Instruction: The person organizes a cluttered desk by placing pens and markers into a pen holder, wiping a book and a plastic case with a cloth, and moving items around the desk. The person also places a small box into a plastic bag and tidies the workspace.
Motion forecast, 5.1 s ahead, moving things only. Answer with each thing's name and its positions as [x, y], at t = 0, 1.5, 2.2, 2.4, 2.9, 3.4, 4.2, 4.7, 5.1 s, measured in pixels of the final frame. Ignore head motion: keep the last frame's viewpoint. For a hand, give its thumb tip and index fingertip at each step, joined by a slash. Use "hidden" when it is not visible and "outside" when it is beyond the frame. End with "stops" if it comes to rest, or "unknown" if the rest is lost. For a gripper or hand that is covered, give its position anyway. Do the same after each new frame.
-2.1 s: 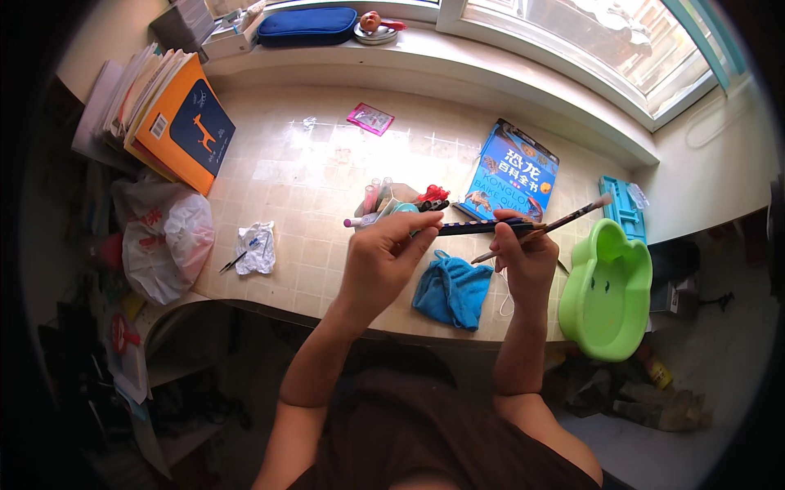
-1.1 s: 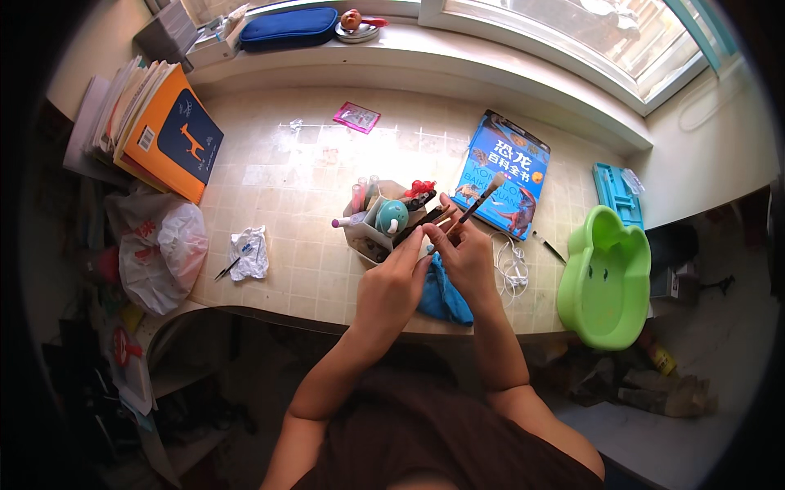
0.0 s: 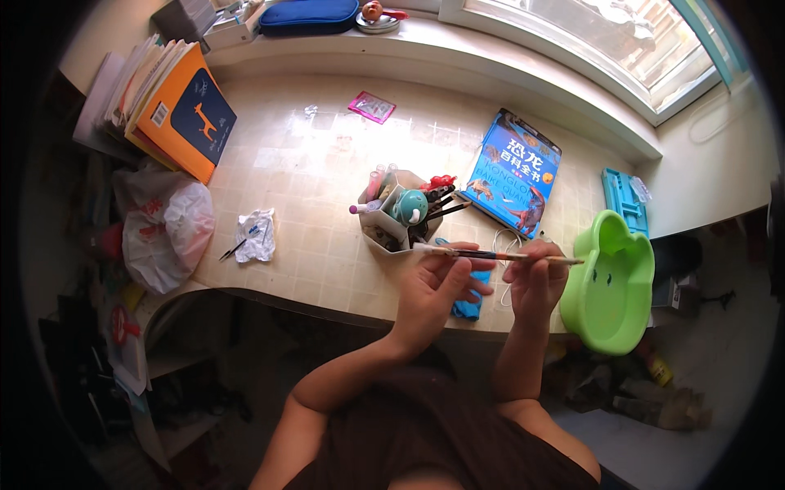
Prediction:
paintbrush: [494, 256] [449, 219] [442, 218] [446, 207] [444, 187] [456, 165] [431, 90] [371, 1] outside
white hexagonal pen holder: [397, 217] [397, 217] [396, 216] [399, 214] [398, 201] [406, 185] [386, 117] [335, 53] [335, 21]
left hand: [473, 271]/[476, 248] [391, 254]/[376, 243] [375, 251]/[374, 194] [376, 247]/[377, 203] [378, 237]/[367, 192] [390, 226]/[368, 175] [389, 158]/[360, 96] [345, 76]/[318, 41] [343, 40]/[315, 13]
right hand: [543, 265]/[528, 250] [432, 226]/[441, 208] [404, 260]/[430, 214] [402, 252]/[428, 207] [403, 248]/[433, 188] [399, 233]/[435, 171] [385, 158]/[415, 100] [368, 73]/[388, 39] [384, 42]/[394, 28]

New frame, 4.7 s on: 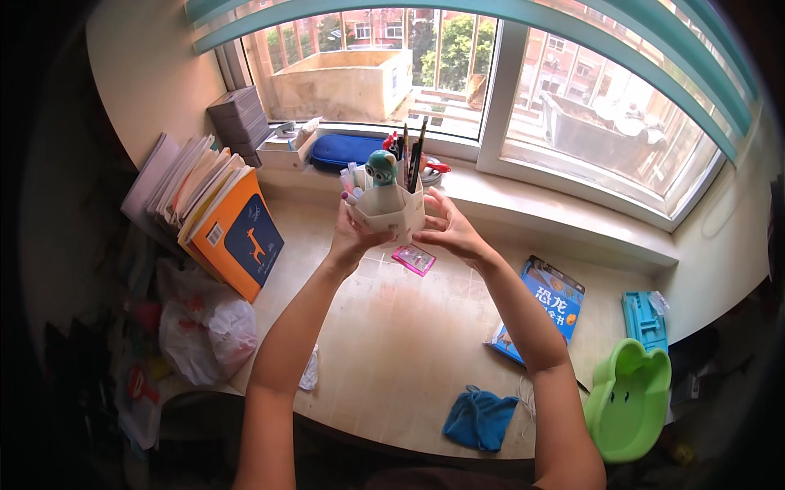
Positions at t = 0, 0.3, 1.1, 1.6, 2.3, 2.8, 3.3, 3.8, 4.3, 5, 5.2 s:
paintbrush: [418, 153] [413, 122] [424, 119] [469, 122] [461, 120] stops
white hexagonal pen holder: [385, 209] [385, 173] [398, 170] [438, 160] [434, 158] [434, 162] stops
orange figurine on a round base: [430, 173] [429, 168] [465, 180] [479, 182] stops
left hand: [394, 237]/[369, 191] [392, 196]/[366, 158] [407, 193]/[380, 159] [449, 185]/[417, 144] [444, 183]/[395, 151] [424, 188]/[403, 154] [406, 176]/[404, 157] [420, 188]/[400, 158] [468, 234]/[460, 192] [450, 232]/[440, 199] [429, 243]/[424, 216]
right hand: [415, 235]/[432, 191] [427, 190]/[435, 175] [465, 199]/[476, 187] [481, 194]/[493, 175] [444, 183]/[462, 166] [437, 190]/[463, 168] [442, 199]/[464, 176] [439, 200]/[455, 177] [491, 200]/[514, 181] [495, 246]/[518, 209] [512, 328]/[505, 291]

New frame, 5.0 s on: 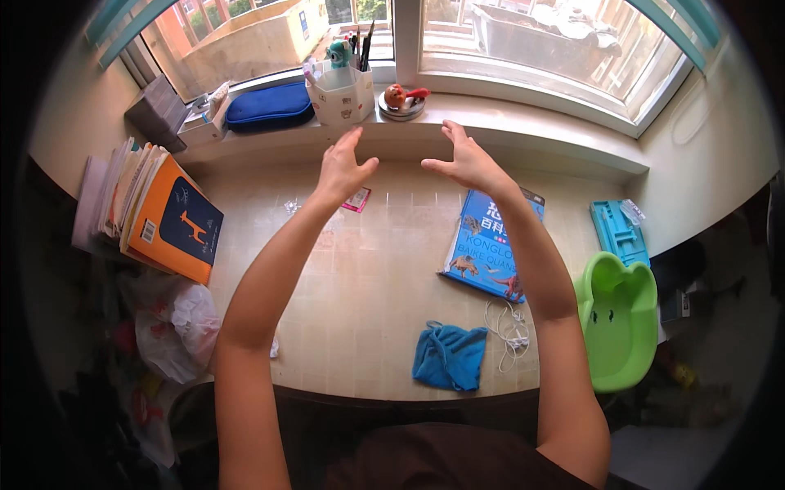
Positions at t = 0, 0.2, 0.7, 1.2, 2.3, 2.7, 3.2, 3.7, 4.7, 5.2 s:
pink card: [356, 198] [356, 198] [348, 192] [310, 169] [251, 110] [257, 104] stops
crumpled white tissue: [273, 347] [273, 347] [273, 347] [273, 347] [273, 347] [273, 347] [273, 347] [259, 334] stops
left hand: [375, 161]/[359, 128] [345, 177]/[336, 150] [351, 322]/[348, 299] [293, 213]/[281, 199] [250, 128]/[247, 117] [252, 244]/[256, 219] [257, 325]/[247, 298] [263, 329]/[260, 322] [268, 323]/[267, 316] [274, 336]/[271, 329]
right hand: [425, 165]/[448, 123] [456, 253]/[443, 213] [350, 197]/[368, 177] [316, 177]/[321, 172] [260, 117]/[266, 93] [273, 231]/[269, 203] [292, 331]/[298, 331] [273, 320]/[276, 318] [271, 309]/[269, 310] [275, 310]/[274, 315]

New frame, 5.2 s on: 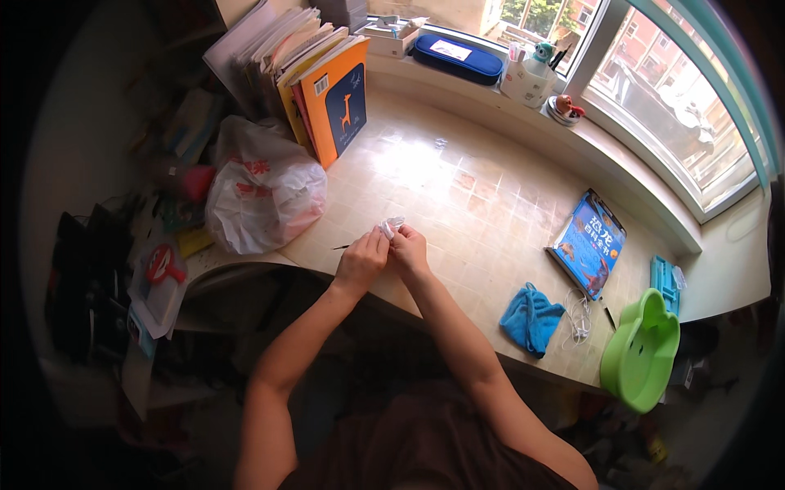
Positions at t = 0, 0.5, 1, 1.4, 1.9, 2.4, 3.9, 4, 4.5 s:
crumpled white tissue: [391, 228] [385, 236] [328, 291] [334, 295] [306, 224] [271, 163] [170, 302] [167, 304] [141, 285]
thin black pen: [346, 247] [334, 249] hidden hidden hidden hidden hidden hidden [147, 296]
left hand: [380, 245]/[381, 237] [372, 251]/[375, 245] [316, 286]/[316, 265] [326, 297]/[329, 261] [327, 243]/[327, 218] [286, 204]/[282, 191] [168, 298]/[178, 307] [167, 298]/[176, 307] [190, 246]/[181, 230]
right hand: [388, 223]/[382, 228] [382, 234]/[378, 234] [331, 271]/[329, 266] [335, 280]/[333, 273] [322, 244]/[319, 242] [280, 199]/[293, 188] [344, 194]/[366, 189] [343, 193]/[367, 188] [331, 188]/[358, 184]

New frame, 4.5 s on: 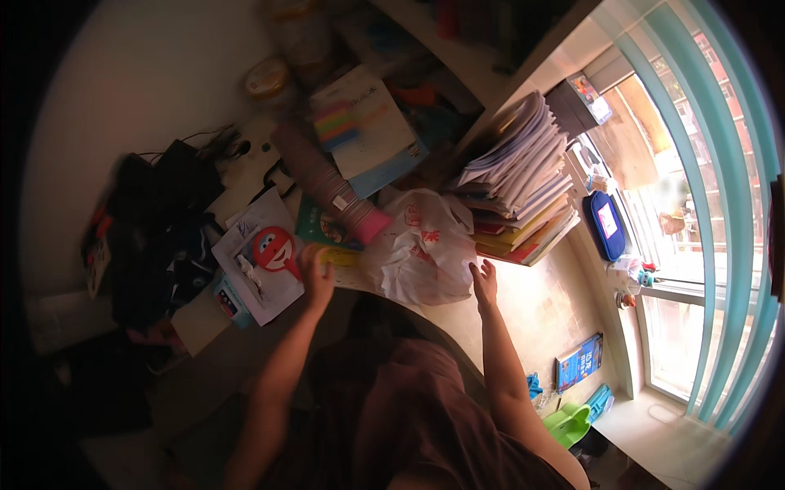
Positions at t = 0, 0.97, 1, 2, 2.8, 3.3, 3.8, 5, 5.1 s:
white plastic bag with red print: [421, 249] [422, 257] [423, 257] [424, 260] [427, 290] [439, 322] [443, 330] [444, 343] [440, 330]
small yellow box: hidden hidden hidden hidden [389, 191] [436, 285] [430, 323] [432, 338] [420, 325]
left hand: [330, 262]/[324, 247] [366, 245]/[375, 225] [368, 245]/[376, 223] [423, 203]/[409, 179] [383, 201]/[378, 188] [426, 288]/[430, 281] [423, 321]/[429, 300] [347, 353]/[341, 344] [371, 342]/[362, 329]
right hand: [470, 264]/[484, 260] [466, 259]/[471, 254] [467, 261]/[472, 256] [445, 269]/[461, 249] [460, 288]/[461, 284] [483, 318]/[486, 292] [485, 340]/[496, 301] [528, 384]/[517, 372] [519, 371]/[514, 351]

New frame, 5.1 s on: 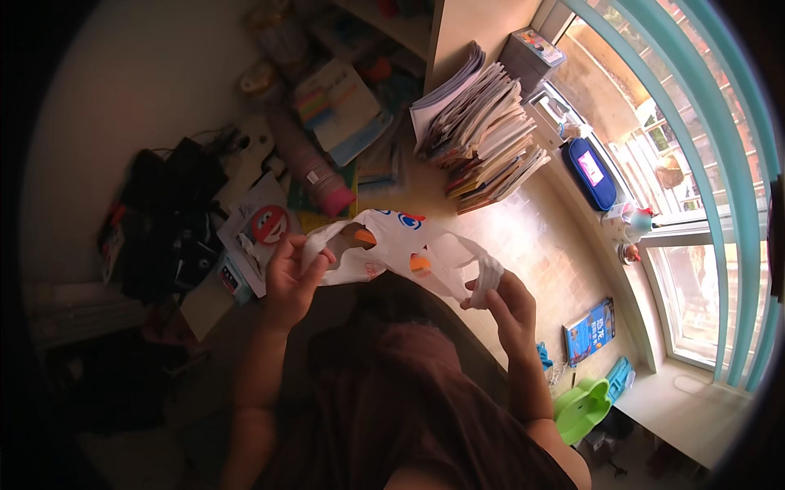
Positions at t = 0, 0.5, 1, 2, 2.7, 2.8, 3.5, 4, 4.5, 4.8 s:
white plastic bag with red print: [392, 249] [403, 253] [403, 251] [401, 240] [409, 246] [403, 241] [353, 250] [227, 190] [255, 188] [229, 185]
left hand: [322, 257]/[316, 246] [424, 256]/[419, 243] [402, 259]/[406, 252] [361, 201]/[372, 204] [393, 261]/[387, 224] [397, 274]/[393, 231] [325, 261]/[317, 245] [215, 187]/[209, 181] [250, 183]/[244, 171] [286, 165]/[286, 151]
right hand: [486, 296]/[478, 274] [386, 250]/[390, 215] [426, 272]/[422, 267] [431, 267]/[429, 258] [442, 266]/[441, 251] [439, 259]/[447, 242] [397, 263]/[416, 229] [294, 248]/[314, 210] [372, 275]/[394, 264] [377, 269]/[400, 258]

